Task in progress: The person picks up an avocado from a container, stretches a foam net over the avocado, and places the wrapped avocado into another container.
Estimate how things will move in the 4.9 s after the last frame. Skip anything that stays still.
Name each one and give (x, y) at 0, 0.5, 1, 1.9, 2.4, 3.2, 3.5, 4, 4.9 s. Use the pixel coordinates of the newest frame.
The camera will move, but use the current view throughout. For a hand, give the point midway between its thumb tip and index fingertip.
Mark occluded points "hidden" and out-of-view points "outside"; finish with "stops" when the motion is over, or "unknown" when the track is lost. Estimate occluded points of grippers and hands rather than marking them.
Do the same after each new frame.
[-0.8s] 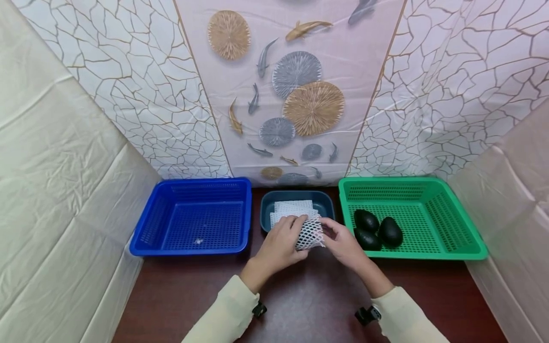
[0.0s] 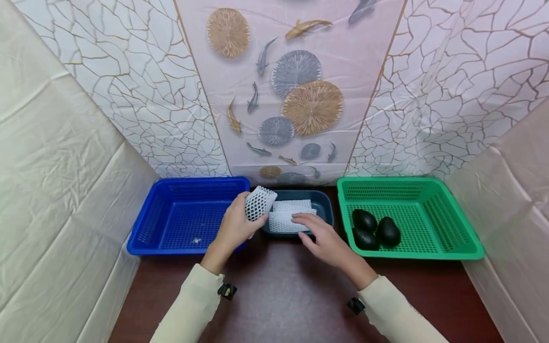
avocado wrapped in white foam net: (258, 204) (228, 200) (221, 210) (227, 223) stops
left hand: (264, 203) (234, 199) (226, 207) (234, 221) (236, 222) (231, 214) (228, 208) (235, 203) (268, 212)
right hand: (299, 226) (271, 233) (254, 242) (251, 253) (249, 257) (249, 257) (251, 254) (270, 245) (331, 220)

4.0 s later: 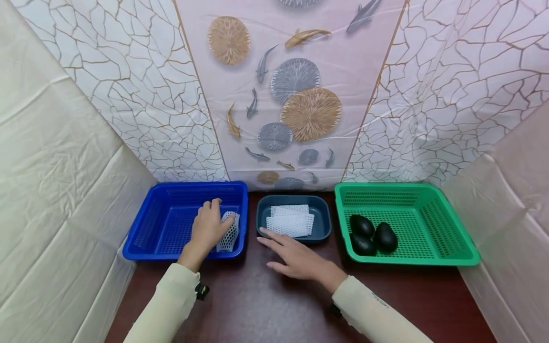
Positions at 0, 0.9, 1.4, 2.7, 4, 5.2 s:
dark avocado: (385, 238) (385, 238) hidden (385, 237) (388, 226) (363, 228)
left hand: (233, 207) (266, 217) (284, 229) (288, 240) stops
right hand: (268, 250) (329, 225) (354, 220) (386, 220) (390, 222) (359, 225)

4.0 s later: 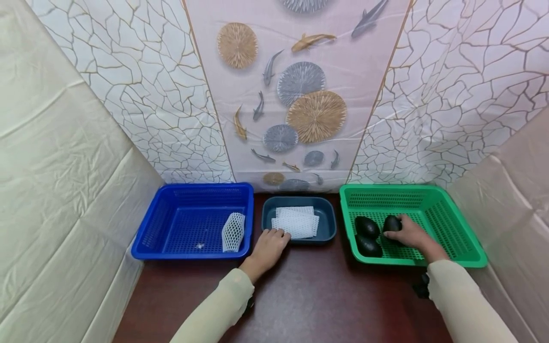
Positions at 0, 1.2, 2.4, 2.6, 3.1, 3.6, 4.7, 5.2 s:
dark avocado: (393, 227) (368, 229) (321, 268) (322, 271) (323, 270) (323, 270) (326, 267) (329, 268)
right hand: (395, 224) (365, 226) (323, 265) (325, 267) (325, 267) (325, 267) (327, 262) (324, 254)

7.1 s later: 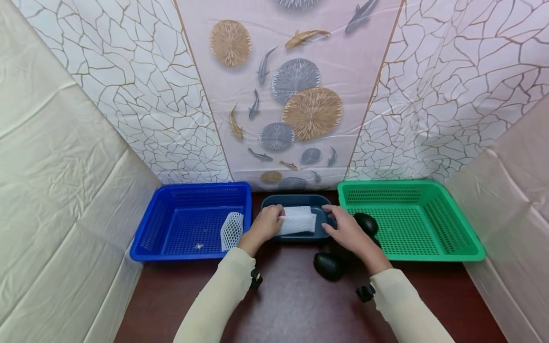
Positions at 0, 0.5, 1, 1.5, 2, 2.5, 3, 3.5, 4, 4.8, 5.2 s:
white foam net sleeve: (295, 224) (296, 223) (302, 224) (307, 227) (312, 226) (310, 231) (307, 236) (305, 236) (311, 235) (315, 237) (309, 239)
left hand: (288, 217) (291, 214) (297, 214) (302, 215) (314, 213) (315, 215) (307, 213) (303, 213) (315, 223) (317, 226) (311, 221)
right hand: (327, 214) (328, 216) (328, 219) (329, 222) (330, 226) (328, 233) (328, 237) (328, 242) (328, 237) (329, 236) (330, 245)

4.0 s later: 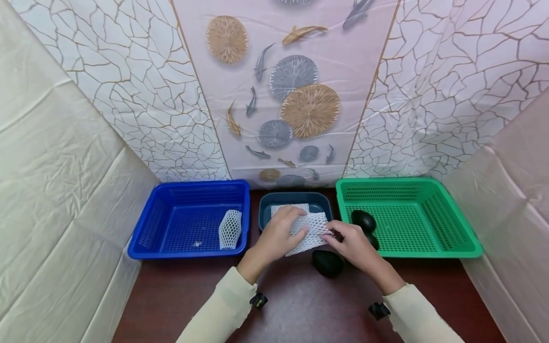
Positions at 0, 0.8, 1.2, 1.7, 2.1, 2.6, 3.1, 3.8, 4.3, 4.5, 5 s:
white foam net sleeve: (309, 232) (313, 234) (307, 237) (304, 235) (305, 235) (308, 228) (310, 228) (298, 223) (292, 224) (291, 226) (288, 230)
left hand: (313, 221) (315, 223) (308, 218) (303, 215) (305, 219) (318, 226) (318, 228) (301, 222) (295, 223) (294, 225) (291, 229)
right hand: (326, 234) (327, 234) (328, 242) (328, 243) (326, 238) (325, 233) (327, 232) (331, 239) (325, 253) (325, 256) (329, 259)

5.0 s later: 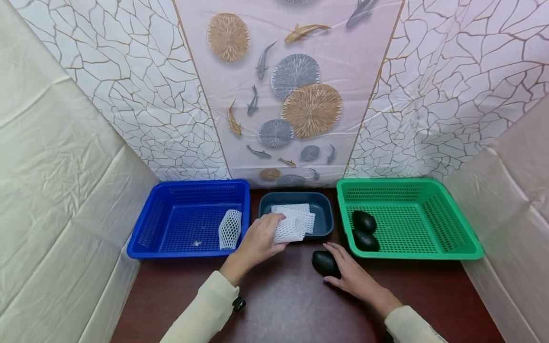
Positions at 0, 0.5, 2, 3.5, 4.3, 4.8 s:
dark avocado: (326, 264) (327, 264) (340, 222) (317, 225) (313, 228) (310, 231)
white foam net sleeve: (288, 231) (286, 231) (286, 226) (297, 225) (299, 229) (303, 232)
left hand: (291, 229) (289, 229) (289, 224) (301, 221) (309, 227) (314, 229)
right hand: (329, 259) (330, 260) (344, 221) (320, 224) (320, 226) (317, 229)

